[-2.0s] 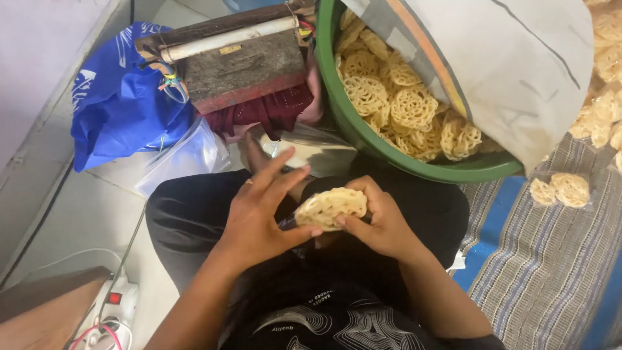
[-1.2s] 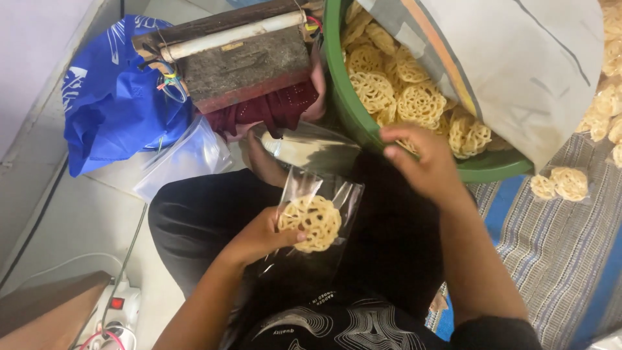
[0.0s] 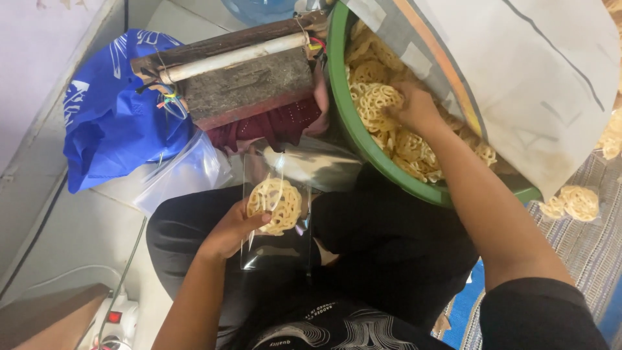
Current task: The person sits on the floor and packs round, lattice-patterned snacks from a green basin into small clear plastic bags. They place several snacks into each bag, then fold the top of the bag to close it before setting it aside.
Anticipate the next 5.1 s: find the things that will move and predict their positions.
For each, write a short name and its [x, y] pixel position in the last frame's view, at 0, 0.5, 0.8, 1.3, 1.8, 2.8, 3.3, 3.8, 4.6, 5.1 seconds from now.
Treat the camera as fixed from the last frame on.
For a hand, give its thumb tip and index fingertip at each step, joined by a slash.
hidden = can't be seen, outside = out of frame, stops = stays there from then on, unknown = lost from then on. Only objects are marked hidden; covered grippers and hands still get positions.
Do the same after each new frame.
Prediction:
small clear plastic bag: [276, 212] [276, 208] [275, 207] [277, 208] [275, 207] [277, 205] [276, 200] [331, 236] [306, 241] [310, 228]
round lattice snack: [274, 206] [275, 205] [274, 203] [275, 202] [274, 204] [277, 205] [276, 201] [317, 249] [308, 252] [314, 245]
round lattice snack: hidden hidden hidden hidden hidden hidden [399, 77] [341, 221] [302, 233] [307, 216]
left hand: [274, 215]/[277, 204] [271, 213]/[275, 204] [272, 212]/[275, 202] [273, 210]/[277, 201] [272, 210]/[277, 202] [272, 211]/[278, 202] [270, 212]/[271, 183] [318, 258]/[325, 220] [300, 248]/[302, 235] [309, 245]/[308, 205]
right hand: [388, 111]/[393, 87] [376, 116]/[369, 95] [385, 97]/[384, 75] [388, 95]/[388, 72] [391, 99]/[391, 79] [429, 99]/[440, 95] [418, 80]/[413, 68] [345, 209]/[325, 184] [406, 116]/[423, 115] [397, 125]/[399, 121]

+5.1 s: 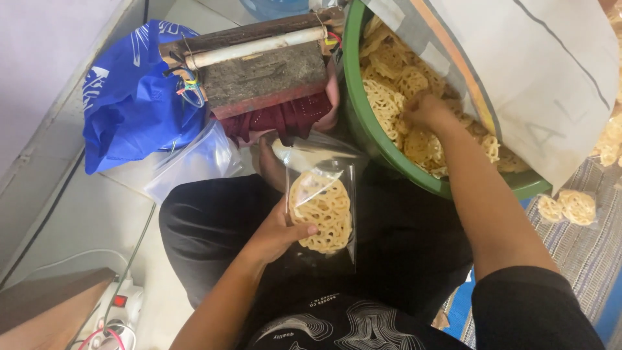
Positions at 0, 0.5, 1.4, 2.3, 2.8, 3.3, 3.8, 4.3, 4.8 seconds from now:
small clear plastic bag: [322, 212] [315, 204] [327, 185] [326, 213] [324, 219] [320, 208] [314, 200] [306, 167] [281, 106]
round lattice snack: [319, 200] [312, 197] [322, 184] [326, 227] [318, 236] [317, 215] [310, 204] [307, 168] [284, 120]
round lattice snack: hidden hidden [361, 156] [330, 193] [328, 212] [318, 202] [302, 157] [288, 121] [278, 92]
left hand: [321, 226]/[319, 191] [317, 221]/[311, 187] [315, 212]/[317, 159] [332, 202]/[338, 169] [315, 204]/[332, 176] [288, 193]/[290, 179] [274, 184]/[267, 177] [268, 155]/[270, 155] [240, 69]/[239, 70]
right hand: [404, 121]/[405, 118] [406, 122]/[395, 104] [365, 153]/[365, 137] [343, 196]/[340, 192] [377, 189]/[382, 173] [374, 188]/[371, 178] [368, 186]/[369, 185] [338, 158]/[334, 157] [299, 51]/[301, 56]

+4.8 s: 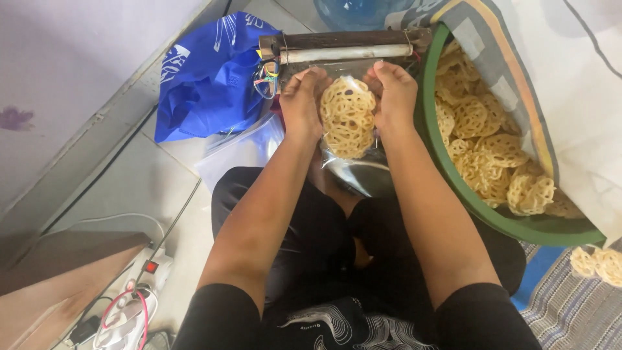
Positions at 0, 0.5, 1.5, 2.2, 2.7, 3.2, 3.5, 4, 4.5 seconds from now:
small clear plastic bag: [347, 113] [346, 111] [366, 224] [441, 338] outside hidden hidden hidden hidden
round lattice snack: [347, 126] [346, 124] [360, 232] hidden hidden hidden hidden hidden hidden
round lattice snack: [347, 99] [345, 97] [361, 219] hidden hidden hidden hidden hidden hidden
white sack cover with orange stripe: [559, 102] [559, 102] [579, 103] [600, 119] stops
left hand: [318, 72]/[316, 73] [315, 66]/[312, 69] [303, 199]/[305, 199] outside [426, 328]/[443, 256] outside [486, 320]/[517, 252] [392, 188]/[406, 165] [360, 193]/[364, 175]
right hand: [376, 65]/[377, 69] [377, 61]/[378, 67] [565, 135]/[617, 101] [452, 271]/[442, 219] outside/[604, 187] [520, 184]/[523, 173] [511, 183]/[514, 173] [500, 184]/[502, 176] [504, 184]/[505, 173]

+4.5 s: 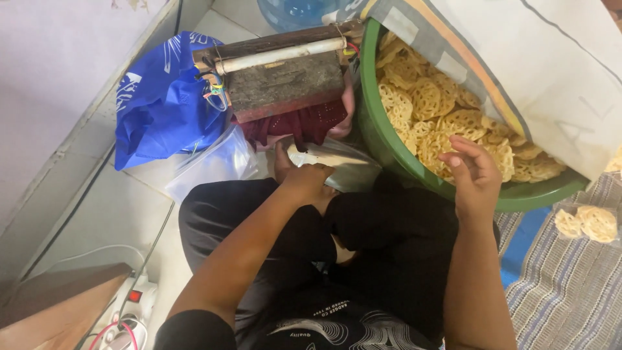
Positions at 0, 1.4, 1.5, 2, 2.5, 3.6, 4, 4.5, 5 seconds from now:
small clear plastic bag: hidden hidden hidden [266, 189] [257, 191] [246, 178] [311, 207] [329, 198] [338, 195]
round lattice snack: hidden hidden hidden hidden hidden [405, 86] [400, 145] [347, 194] [333, 192]
round lattice snack: hidden hidden hidden hidden hidden [415, 93] [455, 153] [368, 236] [387, 208]
white sack cover with orange stripe: [535, 70] [529, 98] [521, 93] [511, 97] stops
left hand: [329, 189]/[332, 171] [293, 146]/[302, 140] [306, 154]/[293, 144] [257, 180]/[258, 174] [226, 181]/[228, 180] [231, 182]/[227, 183] [310, 184]/[315, 189] [321, 200]/[332, 186] [330, 202]/[351, 178]
right hand: [454, 157]/[454, 145] [546, 206]/[545, 201] [531, 200]/[539, 191] [438, 147]/[438, 140] [414, 109]/[426, 104] [416, 114]/[426, 111] [440, 182]/[430, 136] [379, 246]/[364, 221] [386, 233]/[384, 215]

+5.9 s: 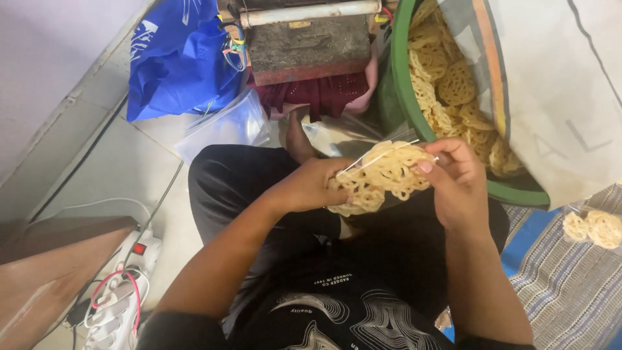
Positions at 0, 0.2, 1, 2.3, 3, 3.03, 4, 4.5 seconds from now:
small clear plastic bag: [374, 180] [364, 199] [340, 228] [312, 174] [317, 176] [317, 174] [350, 212] [339, 222]
round lattice snack: [354, 192] [351, 215] [337, 244] [299, 181] [306, 180] [304, 181] [344, 225] [331, 247]
round lattice snack: [397, 168] [379, 193] [341, 229] [305, 176] [312, 175] [310, 176] [346, 214] [336, 215]
round lattice snack: hidden hidden hidden [368, 167] [371, 179] [375, 172] [356, 185] [355, 186]
left hand: [355, 201]/[365, 168] [352, 221]/[359, 192] [339, 248]/[346, 207] [270, 188]/[302, 148] [292, 197]/[309, 150] [296, 198]/[308, 149] [348, 228]/[353, 166] [333, 175]/[349, 156]
right hand: [423, 164]/[430, 151] [404, 176]/[406, 171] [431, 125]/[443, 113] [385, 176]/[354, 127] [382, 181]/[353, 131] [389, 172]/[362, 123] [364, 179]/[365, 179] [367, 169]/[363, 170]

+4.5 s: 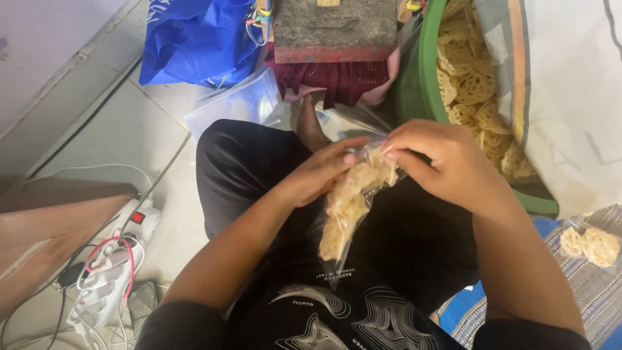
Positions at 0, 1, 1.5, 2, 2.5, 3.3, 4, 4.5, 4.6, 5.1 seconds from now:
small clear plastic bag: [352, 206] [355, 183] [352, 193] [366, 235] [366, 216] [368, 199] [378, 216] stops
round lattice snack: [340, 231] [349, 200] [342, 212] [344, 256] [347, 234] [355, 219] [363, 234] stops
round lattice snack: [348, 199] [359, 178] [356, 193] [359, 246] [359, 223] [363, 209] [373, 223] stops
round lattice snack: [375, 170] [386, 154] [372, 174] [376, 235] [368, 215] [370, 200] [382, 212] stops
left hand: [350, 158]/[367, 142] [350, 176]/[363, 133] [361, 163]/[374, 140] [363, 216]/[380, 199] [361, 222]/[366, 206] [363, 202]/[367, 178] [376, 213]/[380, 189] stops
right hand: [390, 154]/[385, 155] [396, 154]/[400, 149] [385, 167]/[391, 165] [405, 201]/[402, 203] [459, 127]/[446, 106] [484, 116]/[486, 127] [467, 89]/[461, 85] [473, 79]/[475, 65] [467, 90]/[468, 69] [455, 83]/[460, 79]

